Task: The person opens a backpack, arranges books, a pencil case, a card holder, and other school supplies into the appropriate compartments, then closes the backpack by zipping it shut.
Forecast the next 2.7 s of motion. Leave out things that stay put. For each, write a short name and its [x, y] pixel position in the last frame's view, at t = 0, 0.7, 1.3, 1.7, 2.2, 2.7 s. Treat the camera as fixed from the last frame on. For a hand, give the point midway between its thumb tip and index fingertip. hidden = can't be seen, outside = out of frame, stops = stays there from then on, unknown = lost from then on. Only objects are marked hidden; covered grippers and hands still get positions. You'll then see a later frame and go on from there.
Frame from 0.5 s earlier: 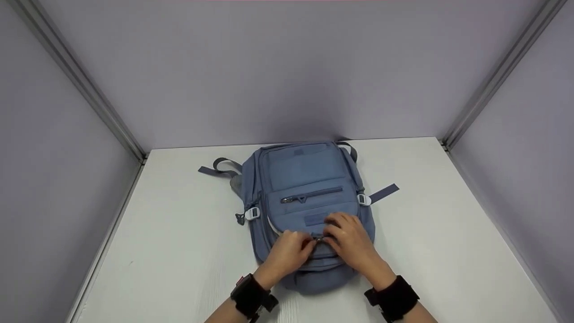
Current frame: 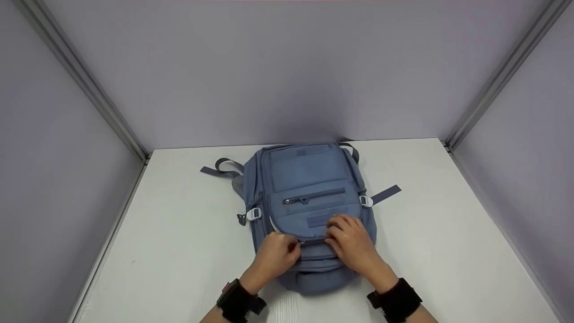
left hand: [293, 249] [272, 244] [262, 229] [259, 216] [259, 204] [261, 202]

